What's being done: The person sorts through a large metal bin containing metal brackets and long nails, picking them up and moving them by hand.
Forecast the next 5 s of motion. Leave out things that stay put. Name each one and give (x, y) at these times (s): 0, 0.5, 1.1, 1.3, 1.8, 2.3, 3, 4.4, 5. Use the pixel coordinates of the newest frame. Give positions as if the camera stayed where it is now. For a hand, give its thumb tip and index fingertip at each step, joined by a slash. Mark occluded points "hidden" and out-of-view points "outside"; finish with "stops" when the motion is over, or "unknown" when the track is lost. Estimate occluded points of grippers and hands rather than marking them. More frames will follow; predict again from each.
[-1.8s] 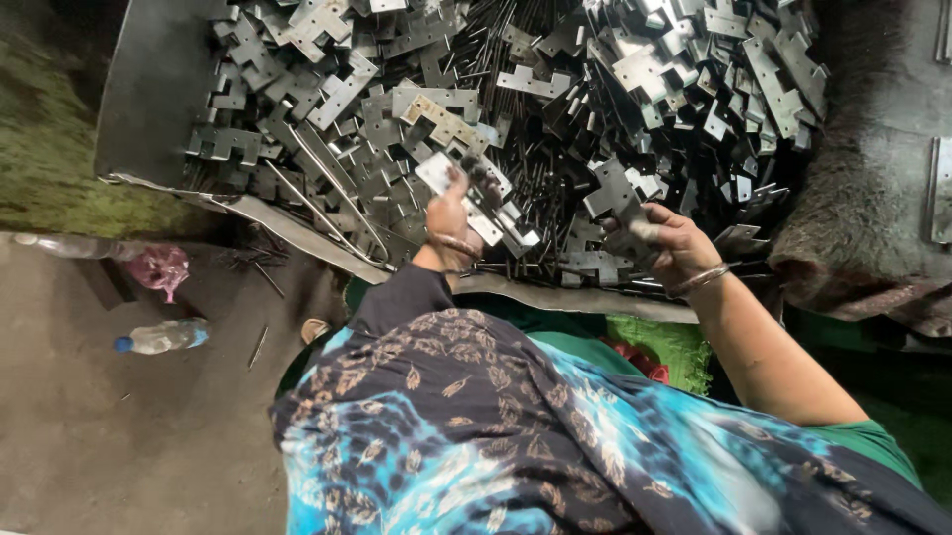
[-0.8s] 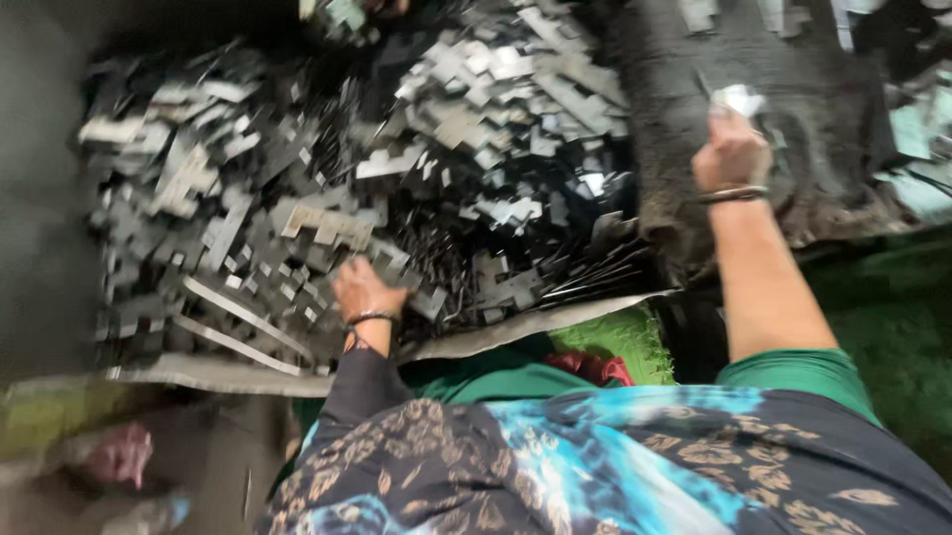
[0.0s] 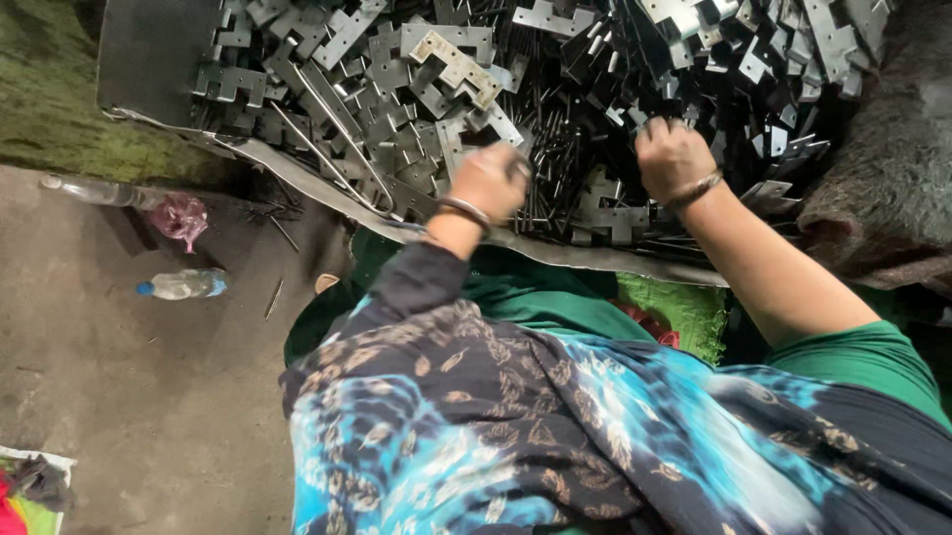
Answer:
steel hinge leaf: (509, 160) (525, 204) (461, 139) (433, 159) (532, 206) outside hidden outside hidden
steel hinge leaf: hidden (691, 143) (614, 202) (603, 191) (541, 208) outside hidden outside hidden
steel hinge leaf: hidden hidden hidden hidden hidden hidden (404, 119) (761, 120) outside
steel hinge leaf: hidden hidden hidden hidden hidden hidden outside (772, 126) outside
left hand: (519, 168)/(514, 158) (517, 200)/(512, 194) (492, 144)/(492, 136) (420, 132)/(441, 124) (504, 164)/(553, 165) (491, 159)/(449, 107) (442, 142)/(425, 119) (533, 132)/(512, 108) (486, 102)/(479, 69)
right hand: (650, 152)/(650, 145) (676, 180)/(670, 162) (631, 230)/(632, 199) (646, 208)/(636, 188) (554, 247)/(532, 202) outside (673, 45)/outside (785, 152)/(782, 123) (780, 129)/(775, 101)

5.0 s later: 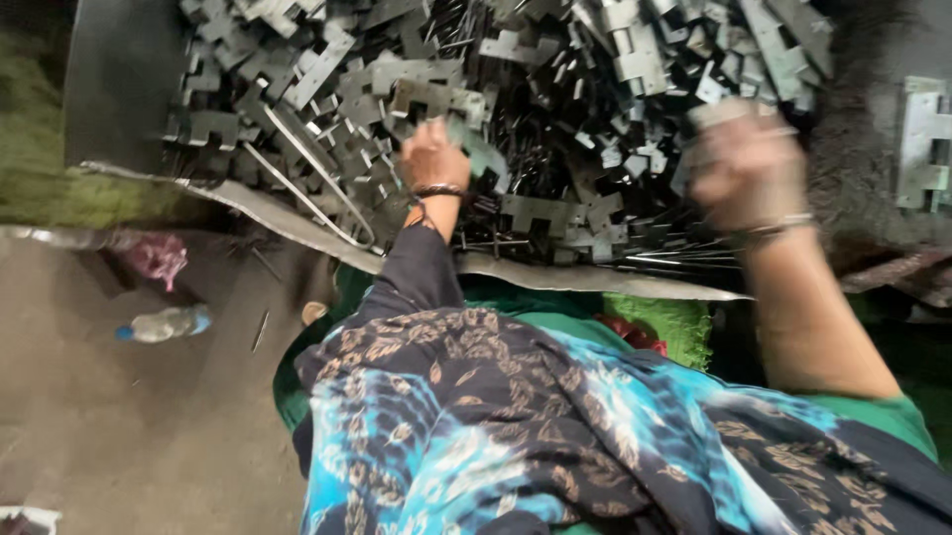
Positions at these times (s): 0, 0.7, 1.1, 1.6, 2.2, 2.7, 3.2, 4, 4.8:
steel hinge leaf: (473, 146) (494, 190) (523, 233) (499, 226) (732, 181) outside stops
steel hinge leaf: hidden (594, 192) (651, 179) (502, 230) (744, 184) outside stops
steel hinge leaf: hidden hidden hidden hidden hidden (483, 197) (395, 137) (464, 198) (449, 187)
steel hinge leaf: hidden hidden hidden hidden hidden (633, 162) (538, 197) (591, 203) (571, 171)
left hand: (450, 143)/(441, 113) (495, 201)/(510, 176) (506, 245)/(519, 240) (467, 183)/(513, 177) (444, 192)/(457, 172) (460, 193)/(449, 169) (412, 144)/(395, 114) (483, 198)/(488, 175) (444, 163)/(463, 155)
right hand: (720, 159)/(713, 135) (590, 198)/(586, 191) (659, 197)/(651, 142) (518, 258)/(500, 217) (849, 157)/(909, 99) (638, 178)/(652, 164) (583, 220)/(589, 213) (612, 239)/(599, 221) (599, 188)/(593, 155)

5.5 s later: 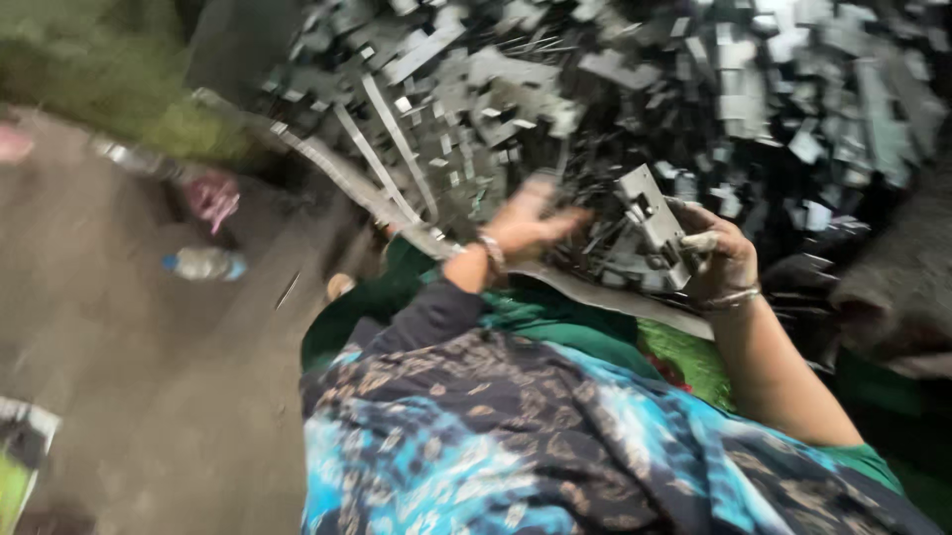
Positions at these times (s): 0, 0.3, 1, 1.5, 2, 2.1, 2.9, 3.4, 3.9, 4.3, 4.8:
steel hinge leaf: (652, 226) (947, 159) (942, 195) hidden hidden hidden hidden hidden hidden hidden hidden
steel hinge leaf: (659, 220) outside outside hidden hidden hidden hidden hidden hidden hidden hidden
steel hinge leaf: hidden hidden (476, 139) (541, 233) (515, 212) (496, 196) (555, 233) (562, 198) (735, 199) outside outside
steel hinge leaf: hidden hidden hidden hidden (624, 189) (638, 234) (613, 223) (570, 197) (743, 199) outside outside
steel hinge leaf: hidden hidden hidden hidden hidden hidden hidden hidden hidden (465, 143) (484, 179)
left hand: (576, 224)/(567, 191) (468, 180)/(432, 168) (465, 131)/(455, 133) (537, 245)/(527, 236) (492, 233)/(491, 227) (484, 220)/(483, 206) (574, 211)/(597, 209) (569, 185)/(596, 197) (462, 160)/(410, 149) (453, 181)/(446, 167) (460, 216)/(454, 183)
right hand: (678, 242)/(657, 200) (944, 193)/outside (631, 179)/(638, 153) (635, 168)/(639, 169) (600, 234)/(605, 237) (631, 231)/(636, 229) (630, 224)/(604, 212) (606, 245)/(601, 202) (947, 240)/outside (704, 155)/(734, 108) (715, 176)/(717, 151)

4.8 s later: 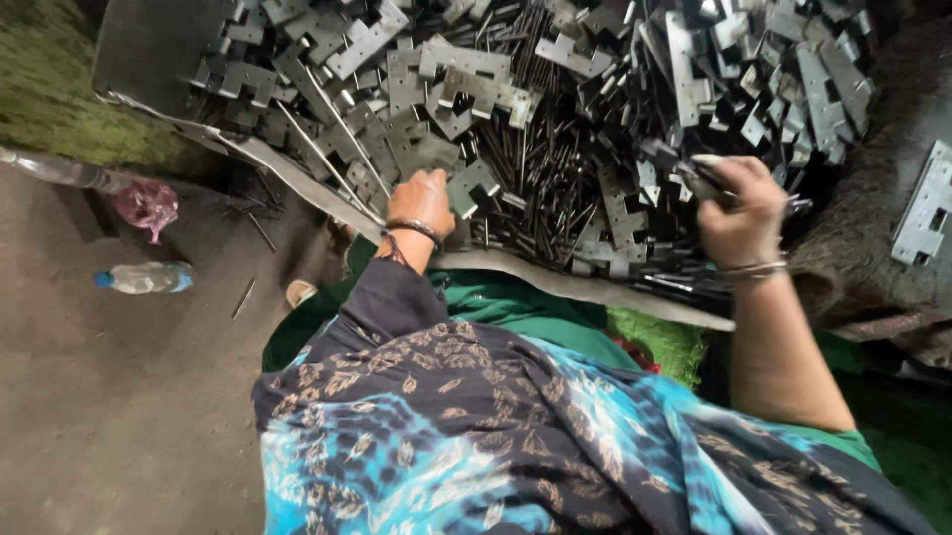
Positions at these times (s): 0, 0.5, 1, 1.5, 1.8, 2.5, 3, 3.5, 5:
steel hinge leaf: (464, 184) (424, 152) (489, 195) (527, 212) (599, 199) (946, 216) stops
steel hinge leaf: (687, 171) (647, 193) (689, 204) (587, 197) (607, 197) outside stops
steel hinge leaf: hidden hidden hidden hidden hidden (489, 207) (401, 135) (517, 199) outside
steel hinge leaf: hidden hidden hidden hidden hidden hidden (696, 116) (679, 205) outside
left hand: (441, 215)/(435, 181) (448, 186)/(440, 141) (496, 200)/(498, 199) (532, 191)/(547, 192) (572, 225)/(565, 193) (483, 215)/(480, 178) (419, 139)/(420, 115) (517, 203)/(526, 199) (426, 189)/(376, 135)
right hand: (697, 180)/(699, 156) (670, 200)/(666, 159) (693, 211)/(690, 181) (594, 232)/(592, 191) (634, 239)/(626, 193) (857, 169)/(877, 145) (700, 148)/(704, 115) (670, 247)/(666, 227) outside

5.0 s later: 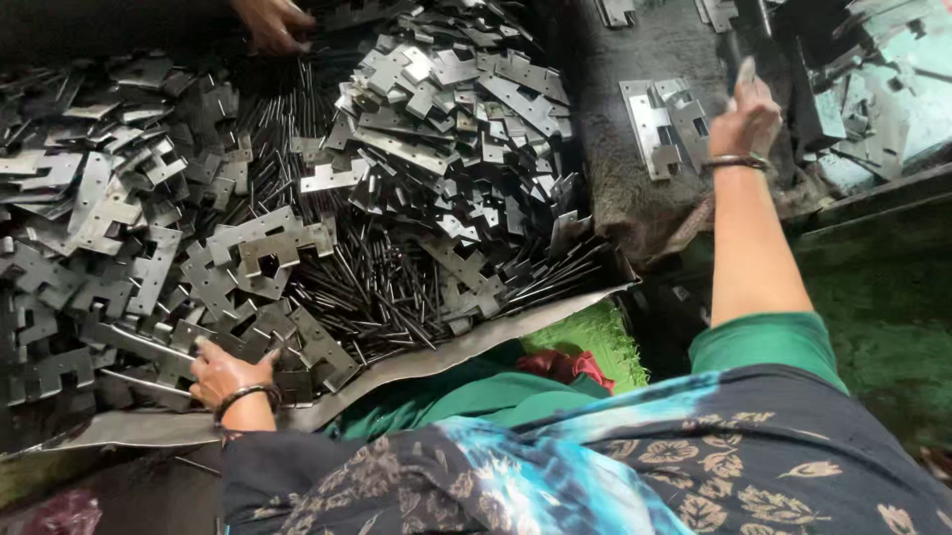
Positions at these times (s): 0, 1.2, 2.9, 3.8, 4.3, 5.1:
steel hinge leaf: hidden (195, 336) (259, 359) (372, 281) (621, 134) (578, 178)
steel hinge leaf: hidden hidden (405, 265) (407, 262) (629, 132) hidden
left hand: (274, 351)/(194, 339) (270, 319)/(249, 304) (304, 312)/(318, 302) (381, 354)/(359, 294) (312, 342)/(331, 320) (350, 320)/(352, 312)
right hand: (735, 107)/(742, 70) (446, 243)/(450, 237) (451, 285)/(436, 269) (432, 275)/(411, 254) (627, 152)/(630, 117) (433, 281)/(416, 279)

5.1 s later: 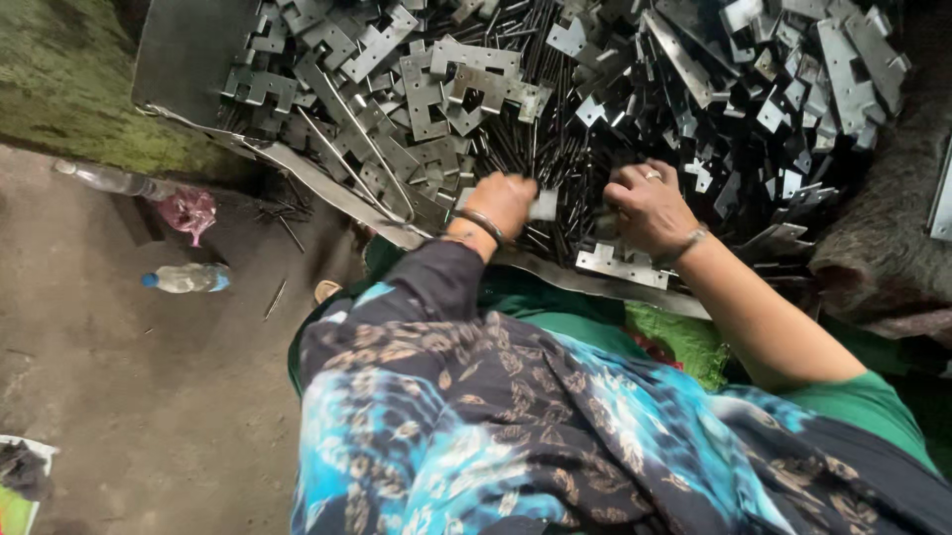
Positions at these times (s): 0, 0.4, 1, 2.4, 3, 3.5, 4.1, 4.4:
steel hinge leaf: (513, 202) (487, 197) (561, 231) hidden outside stops
steel hinge leaf: (617, 215) (676, 216) (573, 231) hidden outside stops
steel hinge leaf: hidden hidden hidden (552, 177) (497, 157) (562, 199) (897, 120) outside
steel hinge leaf: hidden hidden hidden hidden (709, 187) (571, 202) (898, 120) outside
left hand: (522, 201)/(526, 195) (501, 203)/(501, 204) (526, 181)/(563, 178) (541, 194)/(542, 186) (522, 181)/(533, 164) (566, 178)/(588, 189) (545, 215)/(542, 183) (520, 192)/(524, 174)
right hand: (626, 208)/(612, 197) (705, 197)/(712, 162) (585, 244)/(583, 198) (631, 205)/(625, 216) (711, 169)/(706, 155) (598, 239)/(576, 207) (893, 157)/(903, 117) outside

